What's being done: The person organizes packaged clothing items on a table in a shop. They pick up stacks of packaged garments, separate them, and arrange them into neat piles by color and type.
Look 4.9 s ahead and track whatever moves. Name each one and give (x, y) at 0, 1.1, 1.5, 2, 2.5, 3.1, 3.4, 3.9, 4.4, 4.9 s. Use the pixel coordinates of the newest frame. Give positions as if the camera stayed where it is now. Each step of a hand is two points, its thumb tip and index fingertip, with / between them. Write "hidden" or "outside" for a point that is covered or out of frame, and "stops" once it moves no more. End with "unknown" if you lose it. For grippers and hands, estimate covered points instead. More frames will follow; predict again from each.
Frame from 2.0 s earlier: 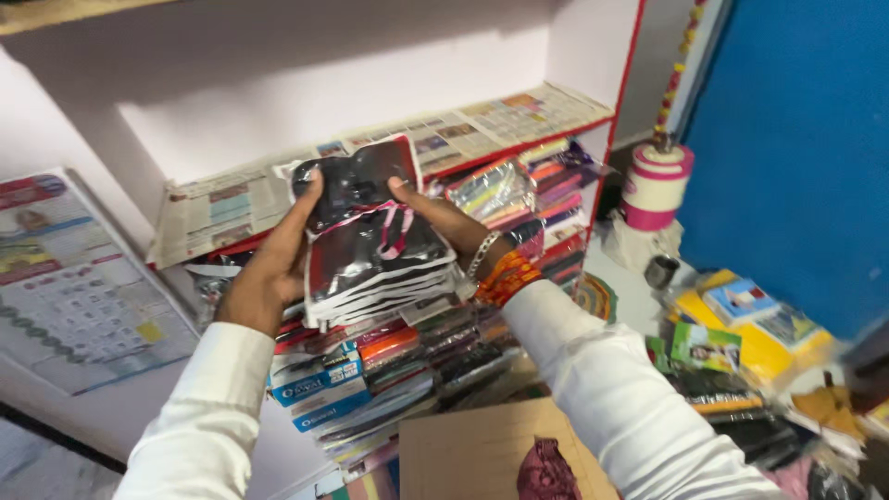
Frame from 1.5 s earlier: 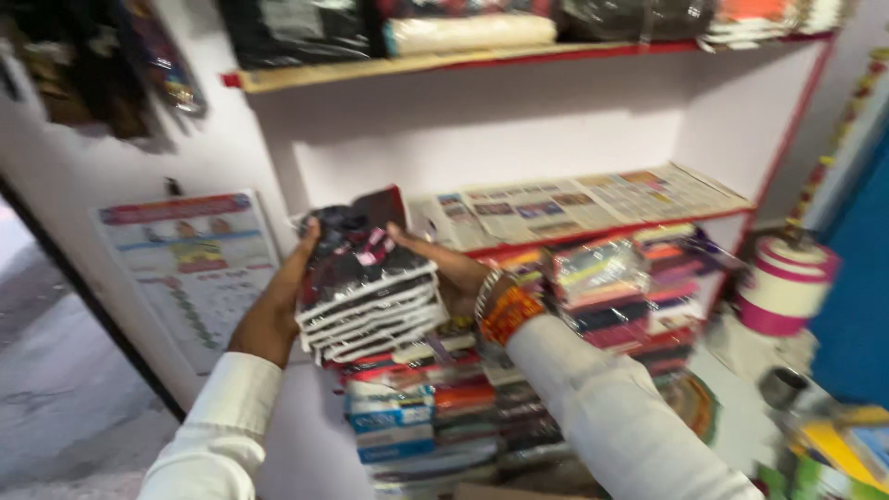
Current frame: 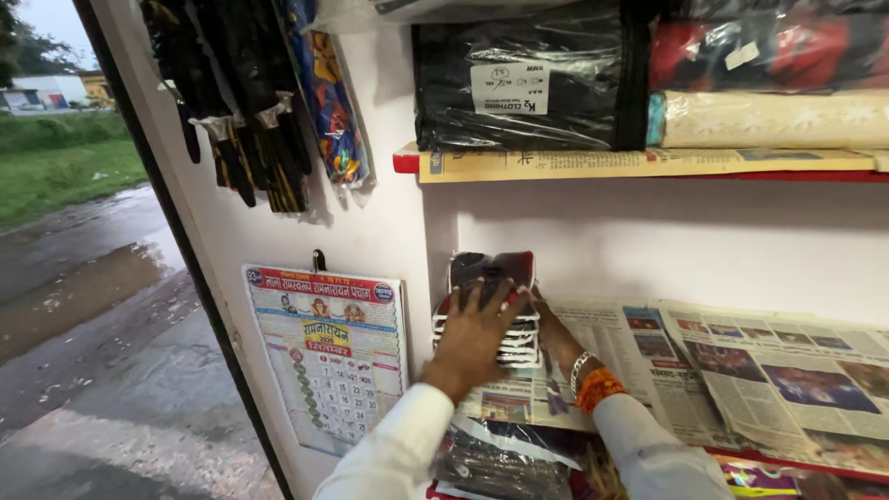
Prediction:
left hand: (506, 377)/(526, 292) (519, 261)/(499, 246) (526, 293)/(501, 266) (528, 298)/(499, 263) (498, 295)/(453, 262) (513, 262)/(500, 244) (518, 264)/(497, 244) (531, 314)/(536, 303) (673, 455)/(697, 435) outside
right hand: (517, 297)/(513, 284) (553, 298)/(548, 280) (538, 313)/(550, 295) (533, 236)/(536, 230) (522, 268)/(517, 244) (499, 256)/(499, 239) (524, 280)/(523, 265) (559, 338)/(558, 337) (695, 457)/(676, 425) outside

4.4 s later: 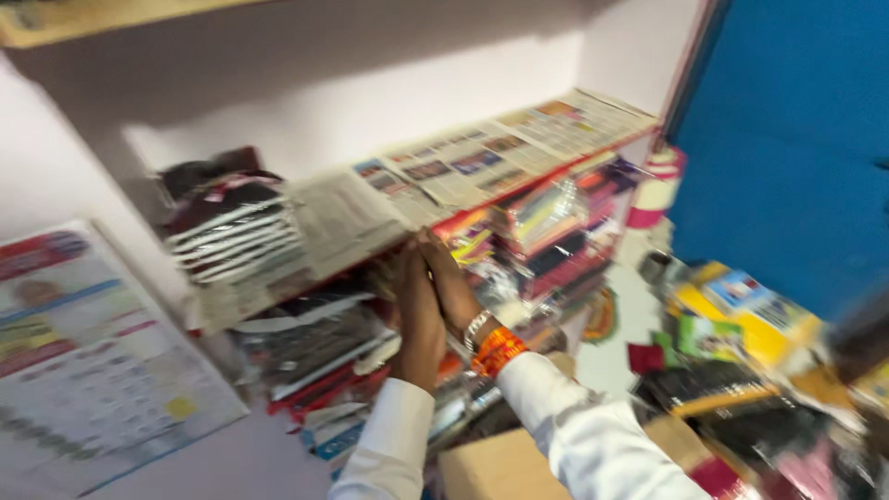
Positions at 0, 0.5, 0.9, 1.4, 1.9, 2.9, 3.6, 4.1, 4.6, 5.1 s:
bundle of white-edged garment packets: hidden hidden hidden (840, 413) (840, 413) (840, 413) (837, 418) (870, 404) outside outside
black tie string: hidden hidden hidden hidden hidden outside (833, 416) (860, 396) outside outside
left hand: (413, 242)/(422, 223) (609, 265)/(623, 250) (803, 339)/(812, 326) outside outside outside (848, 436)/(831, 415) (862, 401)/(849, 413) (862, 435)/(857, 445) outside
right hand: (426, 237)/(411, 227) (587, 275)/(571, 260) (755, 315)/(731, 303) outside/(875, 341) outside (874, 438)/(885, 424) (811, 454)/(841, 438) (836, 461)/(857, 447) outside outside

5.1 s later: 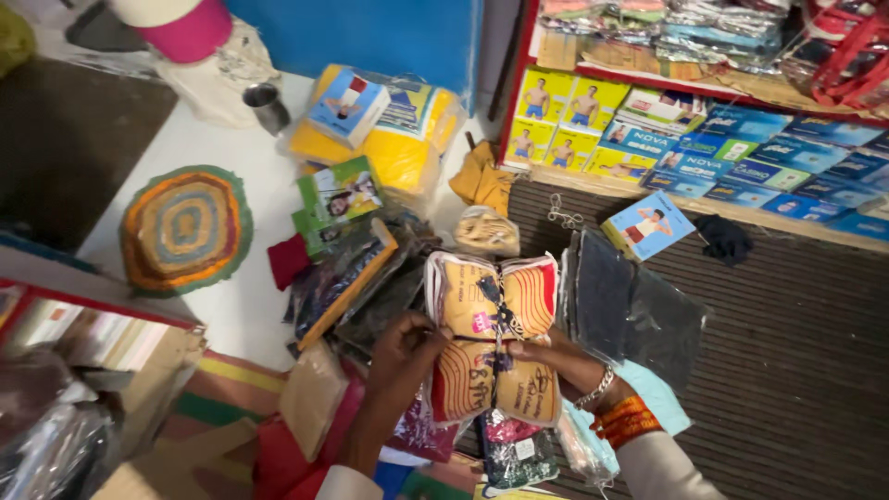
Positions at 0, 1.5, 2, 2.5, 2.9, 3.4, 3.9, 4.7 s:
bundle of white-edged garment packets: (493, 337) outside outside outside outside outside outside outside
black tie string: (497, 333) outside outside outside outside outside outside outside
left hand: (448, 331)/(438, 332) outside outside outside outside outside outside outside
right hand: (516, 348)/(502, 325) outside outside outside outside outside outside outside

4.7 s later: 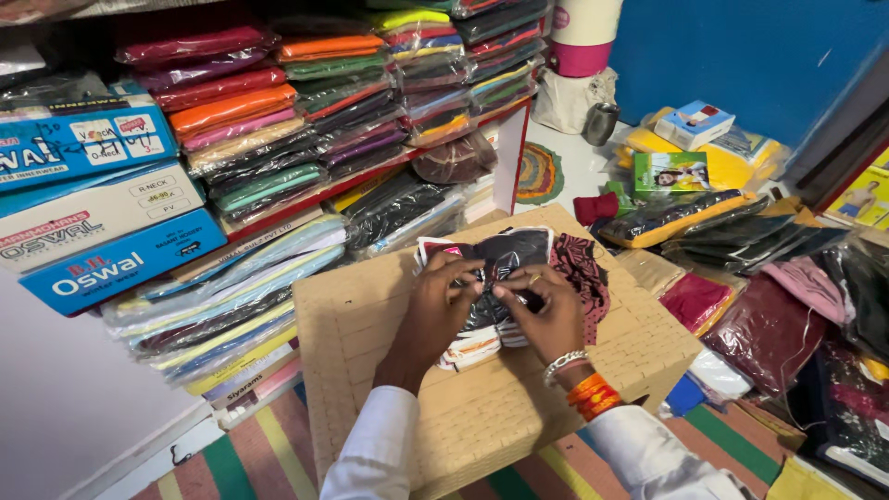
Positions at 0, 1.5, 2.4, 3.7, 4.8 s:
bundle of white-edged garment packets: (486, 292) (490, 293) (505, 298) (495, 307) (481, 301)
black tie string: (489, 287) (477, 281) (515, 278) hidden hidden
left hand: (485, 284)/(492, 261) (458, 248)/(470, 246) (473, 287)/(452, 249) (481, 244)/(477, 248) (437, 275)/(438, 228)
right hand: (495, 292)/(501, 283) (470, 286)/(486, 277) (545, 268)/(515, 266) (491, 292)/(534, 249) (480, 305)/(491, 257)

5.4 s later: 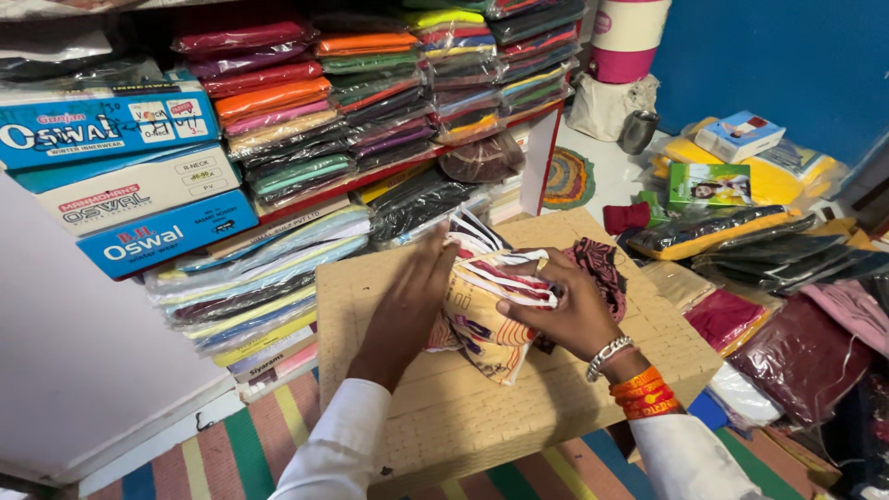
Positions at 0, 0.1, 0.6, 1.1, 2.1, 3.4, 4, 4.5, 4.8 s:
bundle of white-edged garment packets: (493, 299) (495, 299) (481, 306) (480, 316) (522, 312) (496, 337) (513, 307) stops
black tie string: hidden hidden hidden (434, 337) (524, 312) hidden (519, 295) (645, 317) (641, 243)
left hand: (432, 282)/(459, 234) (434, 274)/(459, 228) (439, 261)/(463, 219) (432, 281)/(444, 288) (450, 247)/(454, 236) (503, 371)/(482, 266) (517, 382)/(484, 276) (489, 343)/(471, 262) (500, 335)/(487, 258)
right hand: (503, 309)/(504, 273) (505, 312)/(502, 278) (499, 335)/(490, 296) (525, 330)/(513, 296) (632, 231)/(661, 215) (514, 391)/(516, 280) (520, 316)/(539, 317) (725, 236)/(729, 264) (664, 254)/(676, 237)

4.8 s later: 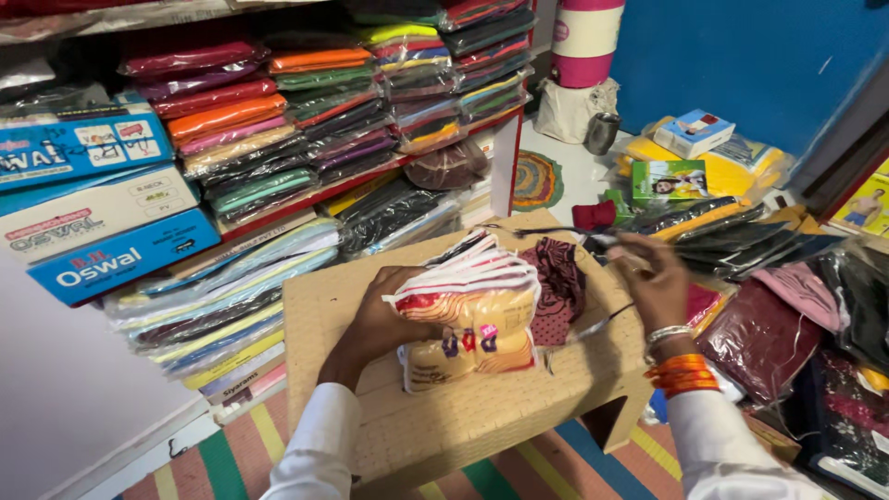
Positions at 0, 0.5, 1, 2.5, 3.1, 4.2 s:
bundle of white-edged garment packets: (467, 311) (478, 295) (516, 272) (523, 306) (535, 274) (574, 283)
maroon patterned cloth: (556, 289) (556, 289) (556, 289) (585, 268) (572, 277) (364, 287)
black tie string: (590, 239) (644, 320) (625, 328) hidden hidden (645, 336)
tan garment packet with red corner: hidden (481, 306) (521, 264) (536, 335) (540, 320) (519, 290)
left hand: (459, 335)/(443, 262) (470, 284)/(446, 243) (504, 238)/(450, 248) (507, 281)/(416, 235) (552, 280)/(487, 224) (317, 262)/(346, 237)
right hand: (612, 248)/(621, 231) (763, 279)/(753, 270) (649, 299)/(675, 286) (640, 215)/(641, 215) (618, 255)/(626, 257) (525, 274)/(517, 262)

